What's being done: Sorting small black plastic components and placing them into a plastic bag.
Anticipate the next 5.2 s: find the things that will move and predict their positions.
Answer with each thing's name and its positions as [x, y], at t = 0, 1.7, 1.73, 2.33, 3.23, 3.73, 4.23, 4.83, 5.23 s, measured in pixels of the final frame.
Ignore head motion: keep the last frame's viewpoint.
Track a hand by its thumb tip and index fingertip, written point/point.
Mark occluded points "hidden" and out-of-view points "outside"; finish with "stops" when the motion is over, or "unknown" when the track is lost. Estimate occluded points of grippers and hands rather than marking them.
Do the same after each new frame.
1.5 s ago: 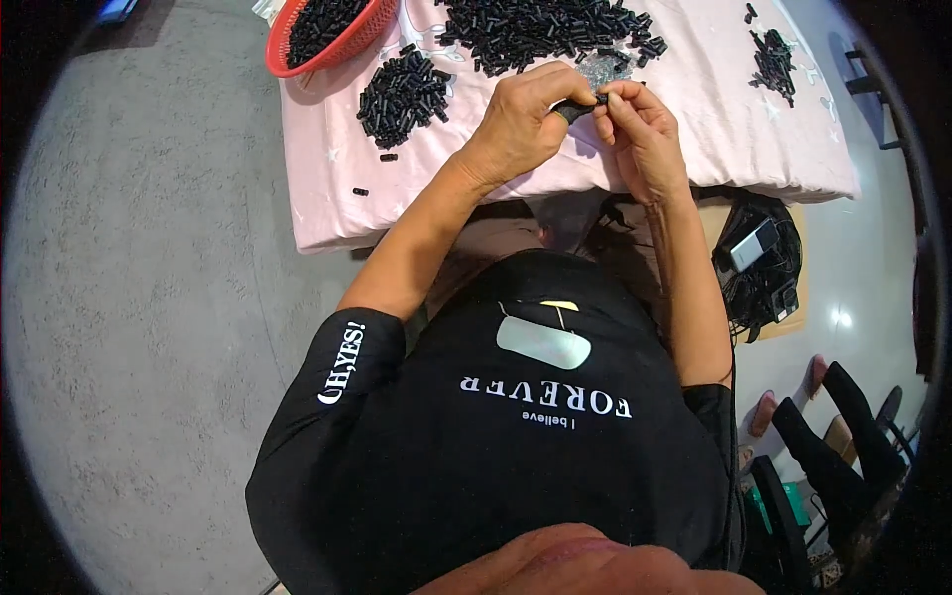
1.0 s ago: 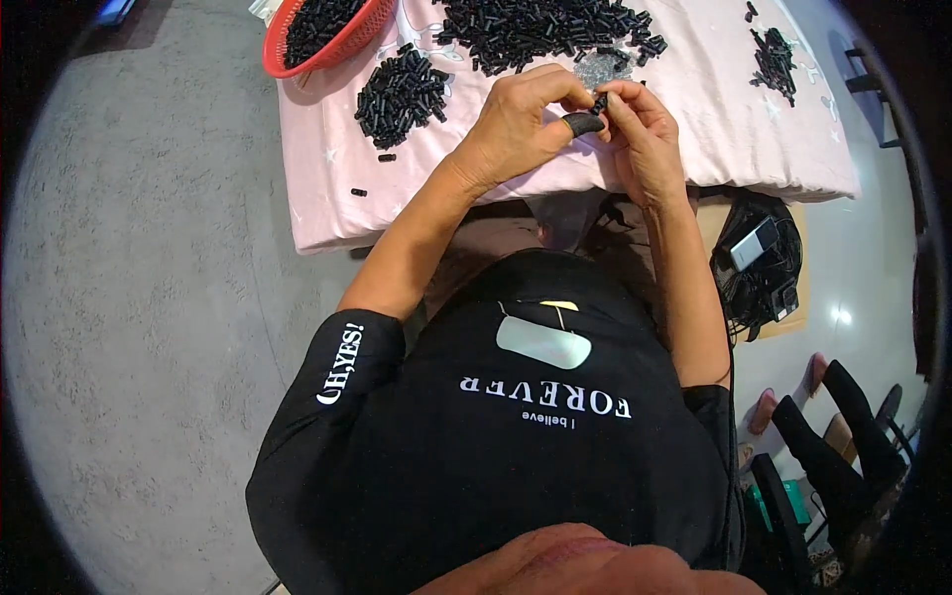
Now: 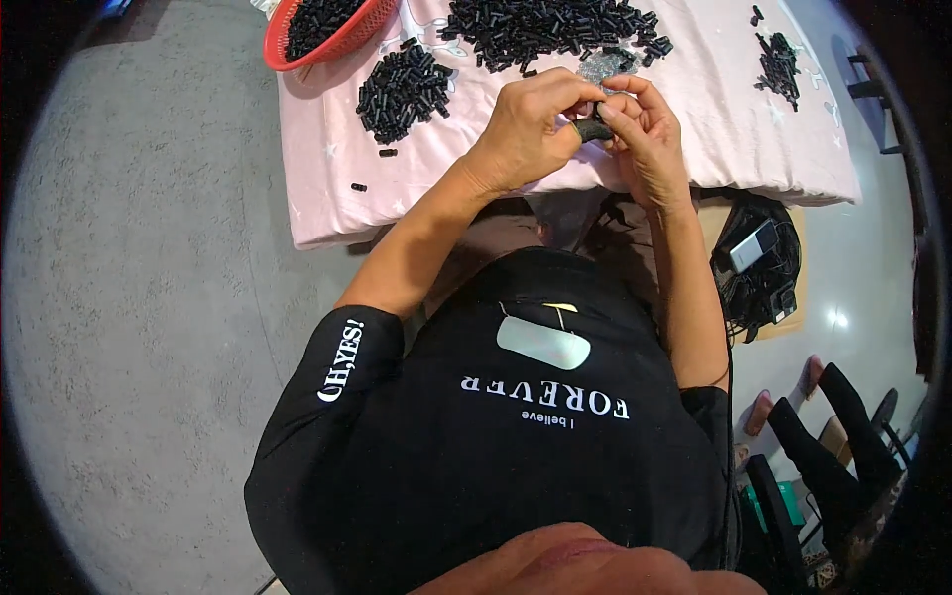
small black plastic clip: [597, 112] [600, 119] [601, 119] [603, 125] [604, 126] [577, 116] hidden hidden hidden
left hand: [582, 120]/[599, 98] [584, 138]/[608, 109] [584, 138]/[609, 109] [585, 141]/[613, 113] [579, 138]/[614, 113] [552, 121]/[573, 97] [473, 87]/[485, 71] [536, 89]/[549, 83] [562, 91]/[584, 82]
right hand: [605, 107]/[603, 82] [609, 110]/[606, 80] [610, 110]/[607, 80] [612, 114]/[607, 83] [610, 124]/[603, 86] [598, 117]/[589, 87] [607, 103]/[603, 90] [639, 101]/[646, 86] [651, 103]/[662, 83]

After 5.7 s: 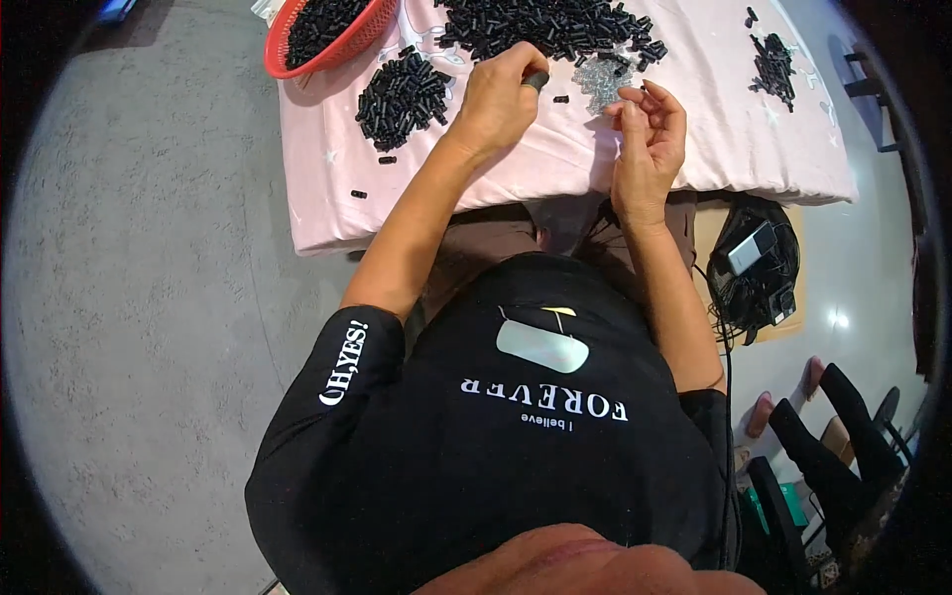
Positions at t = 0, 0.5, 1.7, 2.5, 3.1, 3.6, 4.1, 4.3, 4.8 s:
small black plastic clip half: [561, 100] [562, 103] [620, 100] [612, 97] [607, 98] [602, 98] [555, 126] stops
small black plastic clip half: hidden hidden hidden [543, 84] [540, 93] [541, 91] [540, 95] [557, 106] [585, 104]
left hand: [531, 80]/[545, 67] [545, 103]/[558, 93] [611, 71]/[613, 65] [520, 84]/[533, 75] [514, 94]/[534, 79] [528, 93]/[542, 81] [516, 101]/[529, 87] [533, 107]/[547, 93] [540, 94]/[549, 87]
right hand: [631, 106]/[645, 85] [595, 108]/[600, 98] [624, 106]/[624, 98] [619, 103]/[615, 96] [611, 106]/[610, 96] [609, 105]/[606, 95] [563, 129]/[565, 120] [567, 120]/[576, 101] [594, 106]/[587, 101]

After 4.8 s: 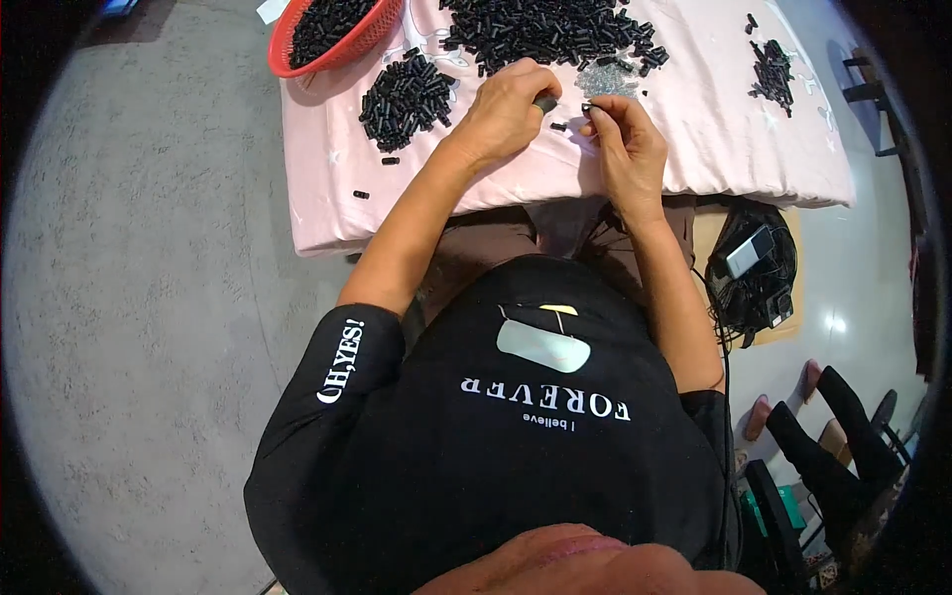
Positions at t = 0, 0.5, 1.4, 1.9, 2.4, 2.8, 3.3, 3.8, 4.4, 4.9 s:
small black plastic clip half: [558, 126] [558, 126] [562, 119] [564, 114] [588, 109] [592, 112] [598, 119] [599, 122] [605, 119] hidden
small black plastic clip half: [588, 107] [588, 105] [595, 105] [596, 105] [596, 108] [598, 108] [603, 116] [601, 120] [606, 116] hidden
left hand: [543, 97]/[552, 89] [562, 107]/[572, 98] [554, 123]/[568, 111] [553, 120]/[560, 108] [564, 113]/[576, 103] [557, 117]/[580, 106] [568, 126]/[596, 108] [561, 126]/[604, 102] [576, 130]/[608, 106] [475, 97]/[486, 73]
right hand: [597, 109]/[590, 104] [598, 109]/[591, 103] [605, 107]/[597, 101] [605, 107]/[596, 98] [604, 109]/[595, 99] [606, 108]/[595, 102] [607, 111]/[593, 107] [609, 112]/[605, 92] [611, 113]/[602, 89] [627, 107]/[617, 79]

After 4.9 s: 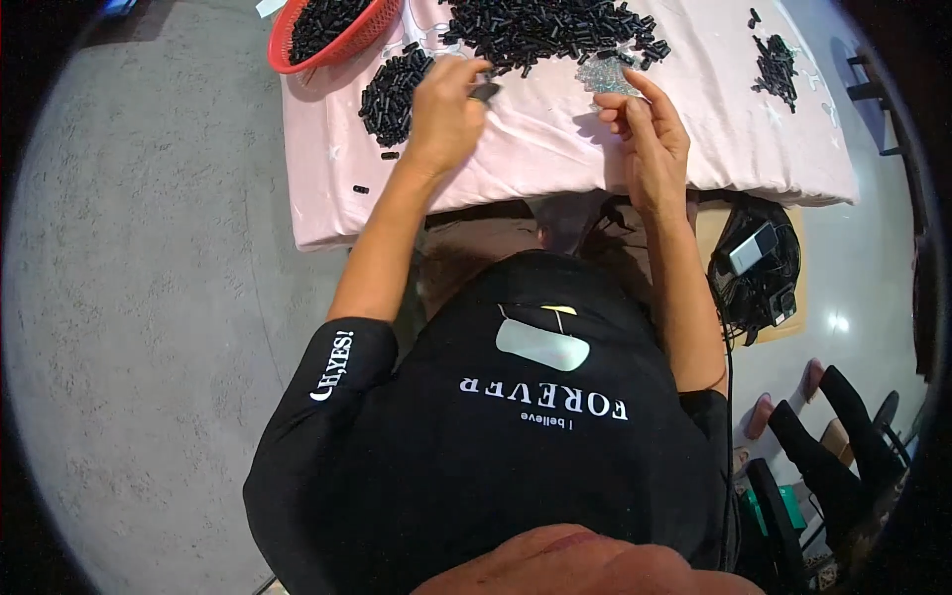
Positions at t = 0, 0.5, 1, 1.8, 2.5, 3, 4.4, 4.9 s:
small black plastic clip half: hidden hidden hidden [596, 100] [635, 96] [630, 96] [607, 98] [611, 105]
left hand: [478, 90]/[489, 66] [498, 81]/[506, 73] [554, 53]/[569, 45] [570, 100]/[586, 88] [569, 89]/[584, 84] [569, 92]/[585, 84] stops
right hand: [631, 101]/[621, 73] [610, 105]/[606, 88] [618, 102]/[612, 86] [602, 106]/[600, 96] [645, 101]/[637, 91] [638, 102]/[634, 93] [617, 105]/[610, 92] [613, 105]/[614, 98]

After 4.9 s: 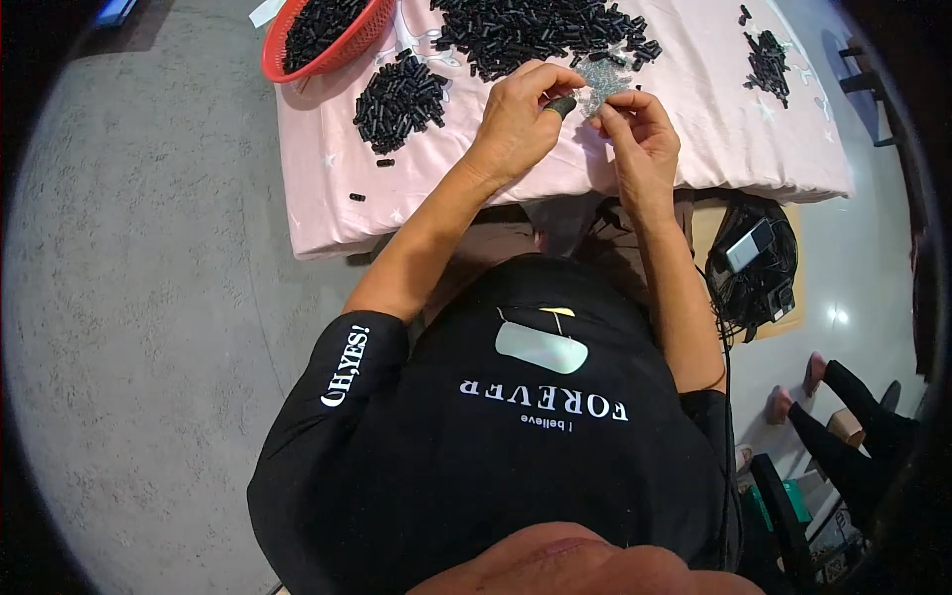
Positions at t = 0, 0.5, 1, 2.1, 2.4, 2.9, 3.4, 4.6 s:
left hand: [565, 100]/[579, 85] [567, 104]/[580, 83] [566, 117]/[587, 95] [547, 103]/[558, 86] [548, 105]/[562, 88] [571, 123]/[586, 106] [556, 112]/[572, 90] [502, 88]/[523, 72]

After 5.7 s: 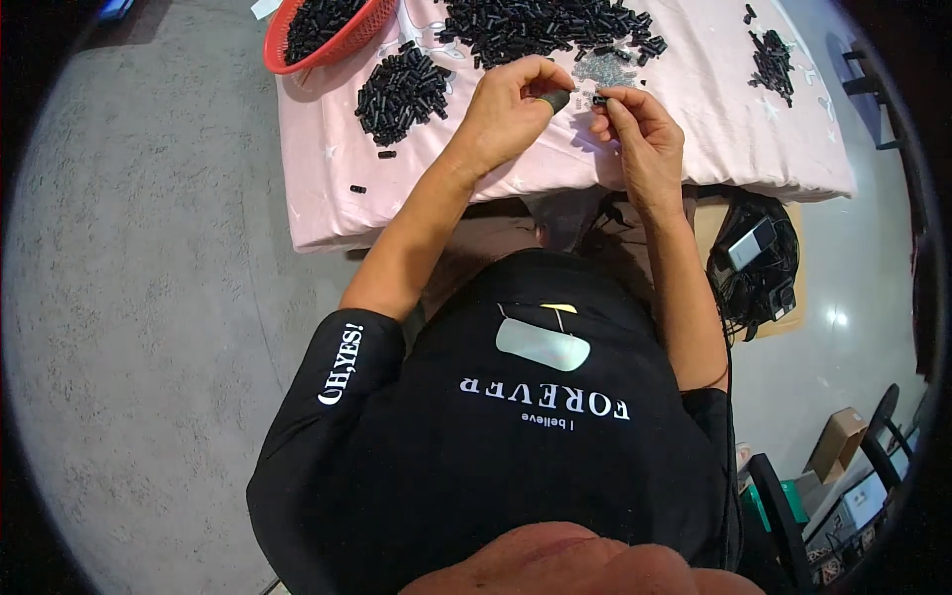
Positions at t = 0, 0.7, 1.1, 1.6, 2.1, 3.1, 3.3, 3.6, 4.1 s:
small black plastic clip half: [571, 91] [572, 93] [577, 97] [587, 100] [591, 105] [597, 107] [594, 107] [597, 110] [606, 111]
left hand: [556, 100]/[569, 88] [570, 103]/[581, 88] [572, 104]/[578, 93] [573, 112]/[584, 96] [574, 114]/[587, 99] [568, 118]/[588, 101] [565, 117]/[584, 101] [567, 119]/[585, 106] [587, 125]/[595, 112]

